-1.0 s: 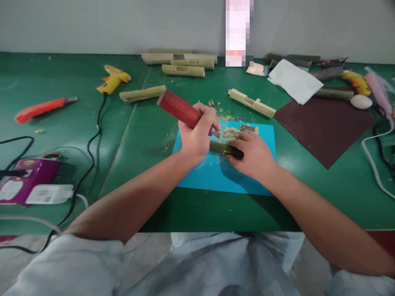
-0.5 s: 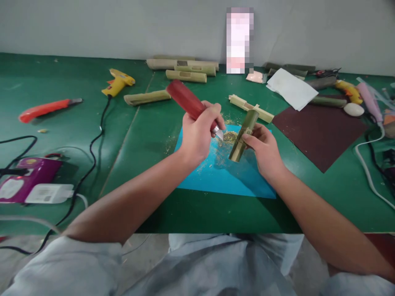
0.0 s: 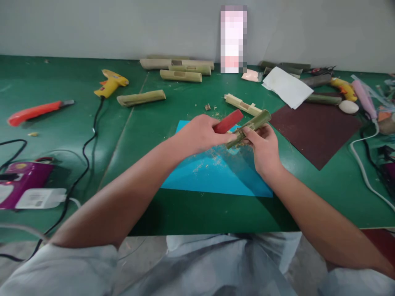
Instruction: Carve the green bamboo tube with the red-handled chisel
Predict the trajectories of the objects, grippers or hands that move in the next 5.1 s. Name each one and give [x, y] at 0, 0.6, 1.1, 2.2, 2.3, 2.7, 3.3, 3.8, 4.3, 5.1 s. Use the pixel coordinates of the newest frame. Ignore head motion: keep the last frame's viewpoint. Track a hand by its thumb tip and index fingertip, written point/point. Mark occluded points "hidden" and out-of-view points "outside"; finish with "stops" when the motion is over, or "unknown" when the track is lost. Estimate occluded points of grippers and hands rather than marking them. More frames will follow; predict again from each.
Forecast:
red-handled chisel: [221, 127] [213, 129] [195, 93] [205, 120] [205, 121] [205, 123] [208, 119] [209, 120] [206, 118] [202, 125]
green bamboo tube: [248, 130] [238, 139] [223, 146] [218, 150] stops
left hand: [234, 139]/[213, 140] [225, 143]/[206, 139] [212, 100]/[205, 110] [222, 121]/[216, 133] [223, 122]/[216, 133] [223, 123]/[218, 135] [225, 123]/[220, 133] [222, 123]/[217, 133] [228, 117]/[219, 131] [223, 124]/[218, 136]
right hand: [243, 126]/[252, 126] [242, 138]/[243, 121] [226, 152]/[229, 147] [221, 156]/[224, 154] stops

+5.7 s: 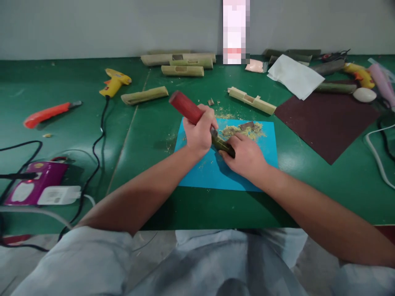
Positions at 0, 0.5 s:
red-handled chisel: [193, 114] [200, 119]

